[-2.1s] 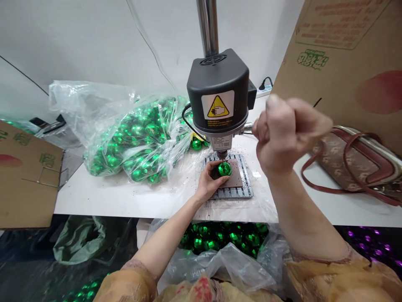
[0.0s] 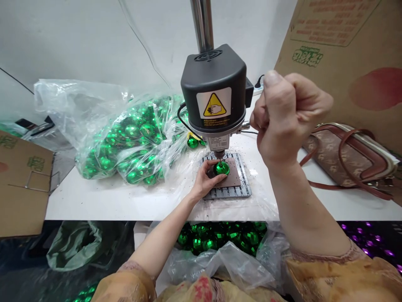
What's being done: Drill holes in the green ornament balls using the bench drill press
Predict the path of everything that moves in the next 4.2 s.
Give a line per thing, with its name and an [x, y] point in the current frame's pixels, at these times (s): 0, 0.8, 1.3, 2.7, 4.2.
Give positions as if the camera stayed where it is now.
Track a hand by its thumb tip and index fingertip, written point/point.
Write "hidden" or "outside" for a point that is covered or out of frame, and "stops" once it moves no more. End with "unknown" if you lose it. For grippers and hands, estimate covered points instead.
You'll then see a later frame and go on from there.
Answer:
green ornament ball: [193, 143] [193, 143] [193, 143] [204, 161] [223, 171]
left hand: [226, 175]/[219, 162] [226, 175]/[219, 163] [227, 173]/[218, 162] [201, 157]/[203, 152] [227, 173]/[221, 161]
right hand: [268, 73]/[275, 119] [261, 148]/[277, 165] [266, 100]/[272, 139] [262, 54]/[269, 103] [268, 129]/[278, 155]

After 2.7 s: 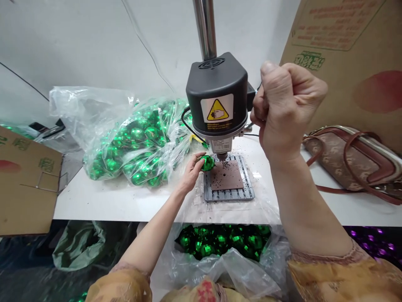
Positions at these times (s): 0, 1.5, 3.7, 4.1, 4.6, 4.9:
green ornament ball: [207, 163] [226, 172] hidden hidden hidden hidden
green ornament ball: [205, 145] [205, 145] [201, 148] [204, 165] [214, 172] [220, 171]
left hand: [204, 159]/[206, 155] [230, 175]/[224, 163] [205, 145]/[202, 144] [200, 159]/[204, 155] [217, 169]/[213, 160] [225, 172]/[217, 161]
right hand: [262, 63]/[270, 108] [269, 132]/[280, 157] [268, 81]/[271, 124] [269, 81]/[273, 123] stops

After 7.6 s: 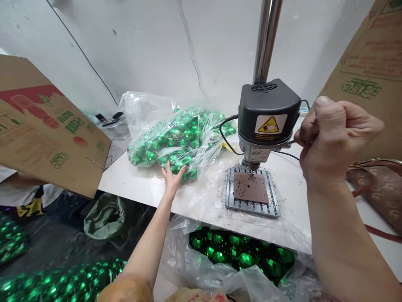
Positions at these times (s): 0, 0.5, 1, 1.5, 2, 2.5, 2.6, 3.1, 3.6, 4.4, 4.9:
green ornament ball: hidden hidden hidden hidden [220, 165] [219, 167] [224, 170] [240, 176] [246, 179] [250, 182] [251, 181]
left hand: [183, 166]/[168, 160] [171, 157]/[171, 163] [177, 164]/[169, 160] [193, 162]/[193, 166] [223, 173]/[229, 169] [219, 165]/[219, 157] [220, 163]/[224, 160] [244, 180]/[238, 168] [250, 183]/[245, 170] [257, 188]/[251, 173] [257, 188]/[251, 173]
right hand: [320, 102]/[314, 133] [320, 102]/[316, 133] [319, 101]/[315, 134] [321, 102]/[314, 135] [319, 103]/[314, 137] [321, 103]/[313, 139] [322, 103]/[314, 139] [331, 101]/[320, 137] [330, 102]/[320, 137] [323, 135]/[323, 166] [312, 153]/[324, 177]

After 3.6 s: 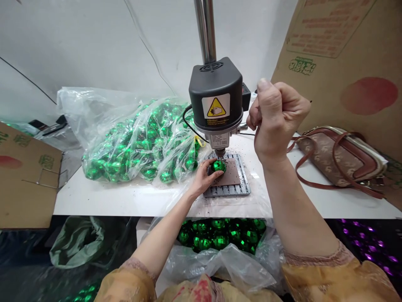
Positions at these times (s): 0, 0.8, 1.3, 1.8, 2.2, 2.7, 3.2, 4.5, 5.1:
green ornament ball: [219, 167] [222, 169] [223, 168] [223, 168] [229, 226] hidden hidden hidden hidden
green ornament ball: hidden hidden hidden hidden [188, 161] [189, 156] [204, 164] [223, 168] [222, 167]
left hand: [222, 170]/[217, 159] [229, 174]/[222, 161] [229, 173]/[222, 160] [229, 173]/[222, 160] [240, 239]/[232, 212] [188, 168]/[193, 162] [199, 157]/[204, 153] [229, 174]/[222, 160] [229, 175]/[221, 160]
right hand: [263, 79]/[264, 117] [264, 115]/[270, 145] [259, 134]/[273, 154] [260, 110]/[265, 140] [258, 79]/[261, 116] [261, 77]/[263, 117] [262, 81]/[261, 118] [264, 104]/[265, 138] [256, 142]/[269, 160]

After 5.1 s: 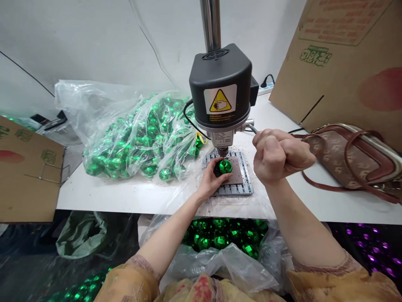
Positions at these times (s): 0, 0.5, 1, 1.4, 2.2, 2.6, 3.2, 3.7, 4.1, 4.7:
drill press feed lever: [253, 129] [254, 133] [255, 119] [255, 121] [256, 120] [256, 119] [256, 119] [255, 119] [253, 127] [252, 129]
green ornament ball: [225, 167] [224, 168] [219, 173] hidden hidden hidden hidden hidden hidden hidden
green ornament ball: hidden hidden hidden hidden [208, 162] [214, 164] [221, 164] [224, 168] stops
left hand: [231, 174]/[223, 159] [232, 173]/[223, 158] [228, 172]/[218, 162] [224, 219]/[224, 205] [219, 168]/[212, 154] [212, 155]/[216, 154] [227, 169]/[222, 155] [231, 173]/[226, 158] stops
right hand: [264, 142]/[278, 161] [258, 152]/[272, 167] [260, 44]/[269, 97] [270, 40]/[270, 98] [275, 40]/[272, 99] [275, 41]/[272, 98] [273, 45]/[274, 99] [276, 42]/[276, 101] [276, 106]/[277, 143] [269, 135]/[281, 157]

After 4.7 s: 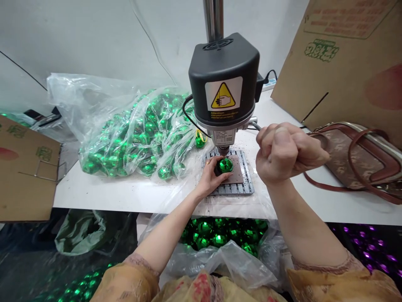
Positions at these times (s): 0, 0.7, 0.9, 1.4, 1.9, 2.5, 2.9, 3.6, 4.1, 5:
green ornament ball: [225, 166] [224, 166] [224, 195] hidden hidden hidden hidden hidden hidden hidden
green ornament ball: [200, 142] [200, 142] [200, 142] [199, 143] [207, 152] [220, 166] [222, 167] stops
left hand: [232, 173]/[225, 157] [232, 171]/[224, 157] [234, 204]/[227, 187] [199, 158]/[207, 152] unknown
right hand: [276, 133]/[287, 157] [279, 98]/[282, 139] [287, 63]/[284, 119] [288, 70]/[284, 124] [287, 73]/[282, 124] [290, 70]/[285, 122] [291, 76]/[282, 123] [284, 86]/[277, 126] [278, 124]/[287, 152] [280, 87]/[281, 129]

